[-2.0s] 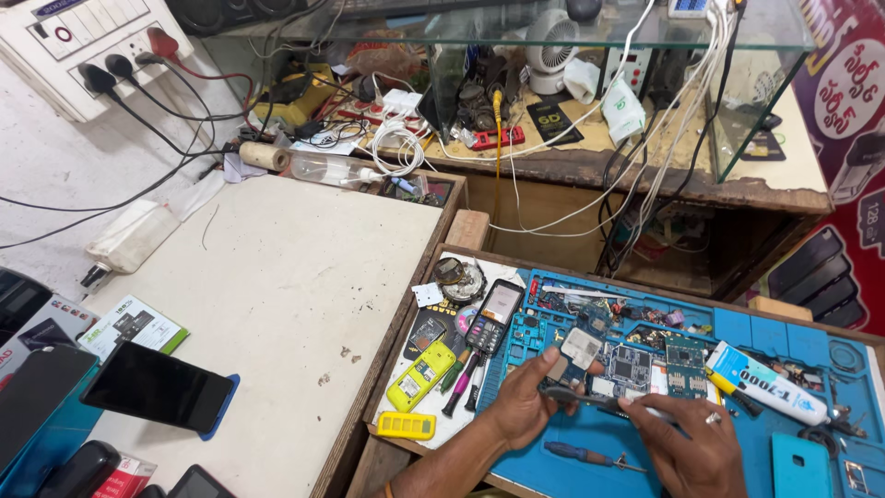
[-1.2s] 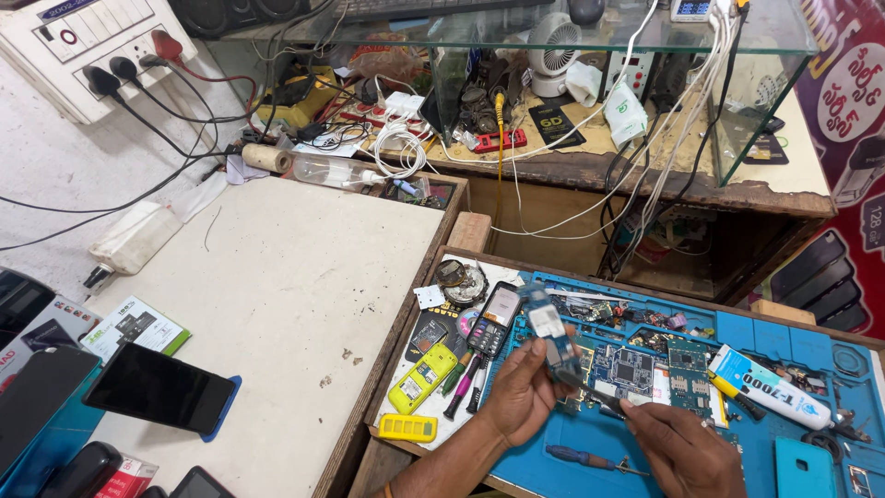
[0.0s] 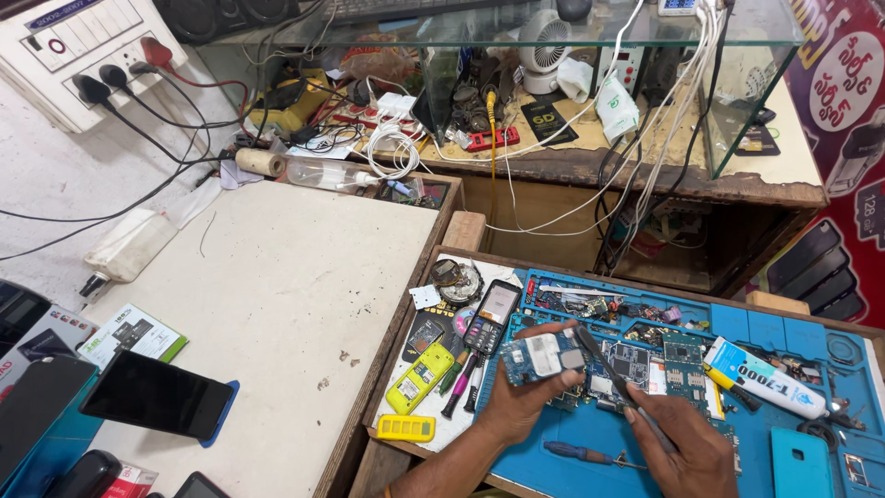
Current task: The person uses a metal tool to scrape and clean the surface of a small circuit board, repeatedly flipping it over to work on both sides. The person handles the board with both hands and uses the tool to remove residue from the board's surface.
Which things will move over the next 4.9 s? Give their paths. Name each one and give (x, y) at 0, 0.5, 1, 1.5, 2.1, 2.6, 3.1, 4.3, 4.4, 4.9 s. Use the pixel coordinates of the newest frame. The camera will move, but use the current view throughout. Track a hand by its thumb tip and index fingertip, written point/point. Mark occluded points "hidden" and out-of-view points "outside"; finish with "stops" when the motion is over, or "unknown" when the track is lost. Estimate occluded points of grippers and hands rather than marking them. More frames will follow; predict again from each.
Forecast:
small blue phone circuit board: (542, 356) (560, 372) (523, 333) (534, 335) stops
gray toothbrush-like cleaning tool: (622, 387) (627, 394) (623, 380) (624, 386) (611, 397) (617, 393) (615, 390) (607, 379) stops
left hand: (575, 377)/(561, 328) (589, 402)/(583, 351) (543, 347)/(542, 314) (529, 341)/(556, 324) (533, 340)/(559, 329) (519, 334)/(551, 320) (525, 338)/(551, 321) (527, 339)/(549, 319) (528, 339)/(549, 316) (533, 347)/(550, 322)

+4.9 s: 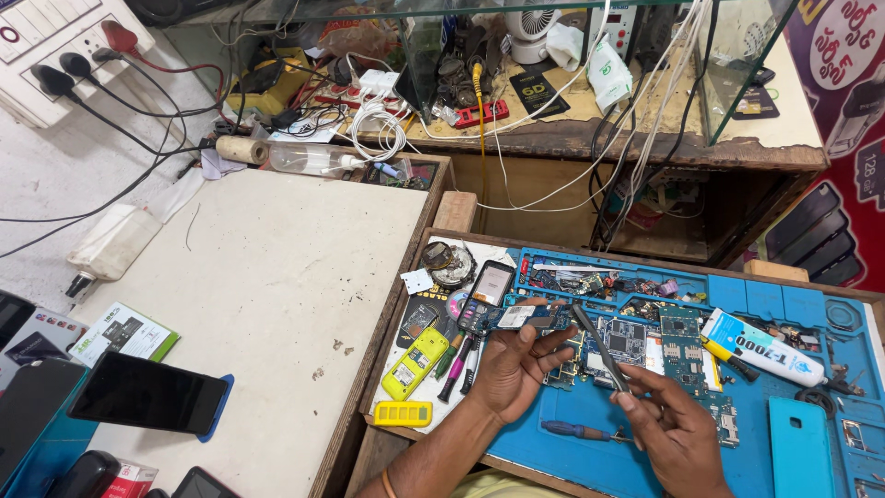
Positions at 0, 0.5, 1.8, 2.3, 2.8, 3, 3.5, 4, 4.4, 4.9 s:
gray toothbrush-like cleaning tool: (607, 360) (606, 367) (602, 364) (609, 366) (606, 367) (601, 370) (605, 365) (590, 387) (621, 362) (605, 372)
right hand: (629, 402)/(628, 368) (616, 407)/(623, 372) (610, 410)/(618, 377) (615, 406)/(624, 372) (612, 408)/(621, 376) (609, 410)/(616, 378) (611, 409)/(619, 376) (599, 418)/(603, 388) (627, 401)/(637, 368) (608, 411)/(618, 376)

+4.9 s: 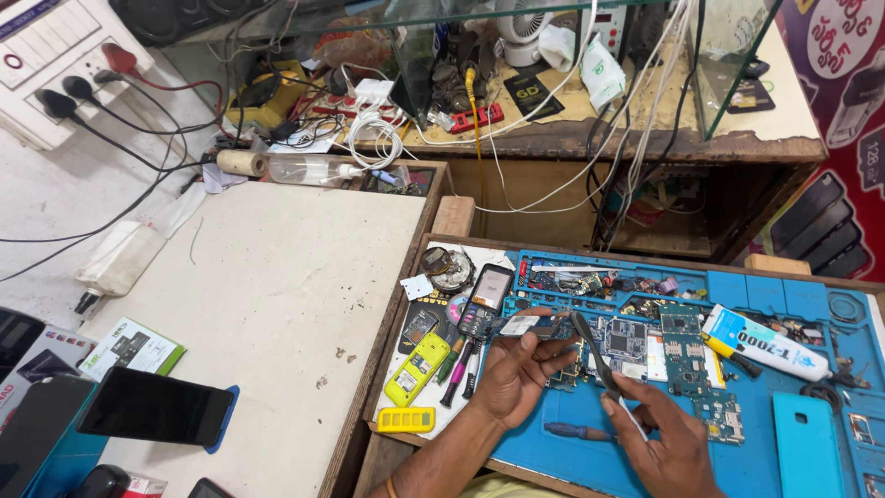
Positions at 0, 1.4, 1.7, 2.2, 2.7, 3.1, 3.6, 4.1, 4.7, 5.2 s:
small blue phone circuit board: (530, 326) (530, 327) (530, 323) (543, 285) (542, 284) (563, 316) (558, 310) (537, 282) (543, 273) (577, 300)
gray toothbrush-like cleaning tool: (606, 372) (604, 368) (609, 363) (611, 360) (611, 365) (613, 347) (608, 351) (602, 352) (614, 366) (616, 362)
left hand: (530, 337)/(547, 313) (528, 335)/(546, 311) (541, 334)/(548, 309) (537, 295)/(552, 262) (543, 300)/(556, 266) (590, 344)/(574, 293) (581, 331)/(566, 282) (558, 309)/(543, 264) (516, 279)/(557, 275) (550, 297)/(588, 311)
right hand: (610, 411)/(619, 376) (613, 406)/(619, 376) (615, 401)/(625, 372) (619, 404)/(626, 366) (618, 403)/(626, 369) (623, 395)/(632, 362) (619, 394)/(626, 360) (616, 397)/(622, 366) (621, 394)/(622, 362) (622, 393)/(628, 363)

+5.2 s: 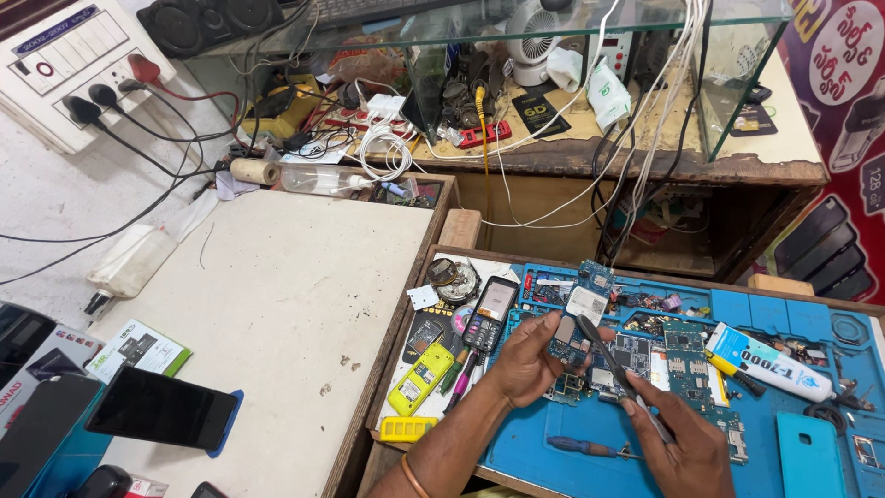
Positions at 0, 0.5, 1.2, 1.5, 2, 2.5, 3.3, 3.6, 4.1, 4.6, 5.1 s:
small blue phone circuit board: (582, 314) (571, 300) (595, 328) (605, 348) (611, 357) (598, 346) (588, 338) (591, 341) (591, 342) (587, 336) (592, 349)
gray toothbrush-like cleaning tool: (619, 376) (616, 379) (654, 364) (661, 365) (681, 357) (661, 366) (637, 366) (639, 365) (634, 368) (631, 366) (641, 365)
left hand: (555, 310)/(592, 324) (539, 298)/(579, 312) (558, 321)/(597, 324) (578, 344)/(608, 339) (585, 356)/(613, 341) (577, 354)/(610, 346) (567, 345)/(598, 338) (568, 349)/(603, 339) (572, 346)/(603, 339) (566, 335)/(600, 331) (567, 347)/(597, 359)
right hand: (625, 408)/(631, 378) (624, 412)/(624, 377) (653, 396)/(669, 361) (657, 398)/(671, 362) (675, 395)/(698, 362) (658, 401)/(672, 363) (640, 406)/(646, 369) (641, 405)/(649, 367) (637, 407)/(642, 370) (636, 406)/(641, 371) (643, 404)/(654, 368)

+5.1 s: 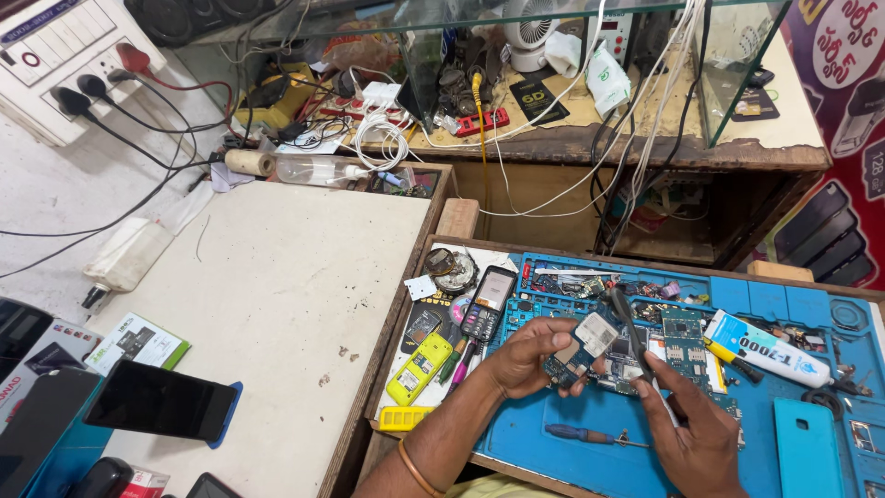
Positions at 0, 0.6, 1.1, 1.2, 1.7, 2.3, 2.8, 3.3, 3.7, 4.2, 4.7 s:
small blue phone circuit board: (589, 339) (582, 335) (577, 331) (578, 331) (569, 320) (618, 386) (600, 398) (603, 407) (584, 383) (579, 388) (576, 388)
gray toothbrush-like cleaning tool: (639, 354) (659, 340) (655, 340) (655, 340) (656, 339) (657, 333) (617, 375) (592, 336) (604, 376) stops
left hand: (564, 337)/(594, 349) (561, 350)/(598, 323) (565, 341)/(598, 316) (565, 339)/(599, 317) (552, 320)/(590, 310) (611, 399)/(609, 356) (593, 394)/(594, 397) (592, 391)/(586, 405) (571, 366)/(576, 373) (573, 369)/(578, 364) (576, 374)/(585, 370)
right hand: (641, 393)/(651, 357) (657, 386)/(664, 353) (650, 391)/(642, 365) (648, 391)/(640, 366) (647, 391)/(641, 366) (649, 390)/(645, 377) (612, 413)/(614, 413) (616, 408)/(613, 407) (611, 414)/(607, 414) (607, 418)/(606, 418) (605, 418)/(606, 418)

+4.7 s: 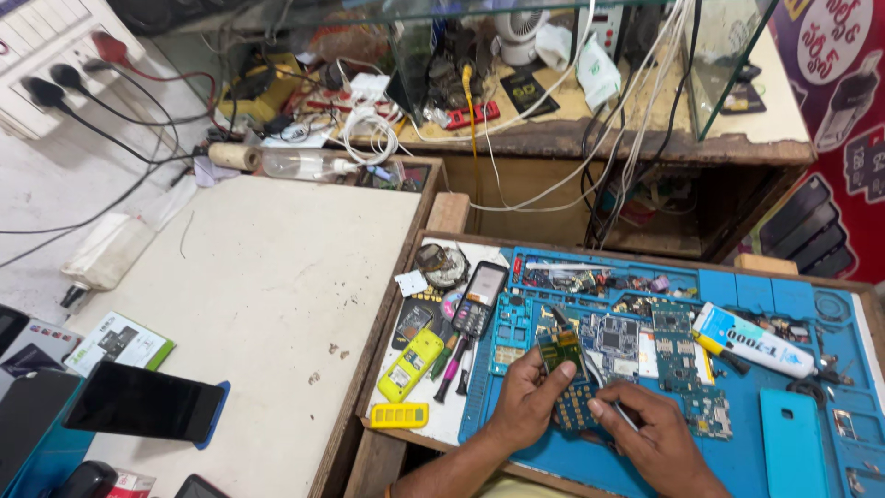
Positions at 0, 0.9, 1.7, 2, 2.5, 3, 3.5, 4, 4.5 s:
small blue phone circuit board: (568, 380) (570, 380) (566, 384) (568, 386) (575, 383) (574, 385) (586, 397) (605, 394) (703, 351)
gray toothbrush-like cleaning tool: (592, 369) (594, 370) (587, 381) (588, 383) (594, 369) (593, 374) (613, 339) (625, 340) (717, 319)
left hand: (568, 367)/(577, 363) (573, 369)/(577, 358) (571, 365)/(578, 371) (571, 369)/(581, 369) (573, 369)/(584, 367) (573, 376)/(584, 367) (584, 395)/(597, 374) (598, 400)/(598, 395) (560, 364)/(558, 349)
right hand: (597, 410)/(598, 410) (597, 410)/(598, 408) (587, 418)/(590, 415) (584, 414)/(587, 412) (595, 406)/(595, 407) (593, 408)/(595, 411) (608, 401)/(611, 385) (620, 391)/(620, 380) (728, 353)/(717, 356)

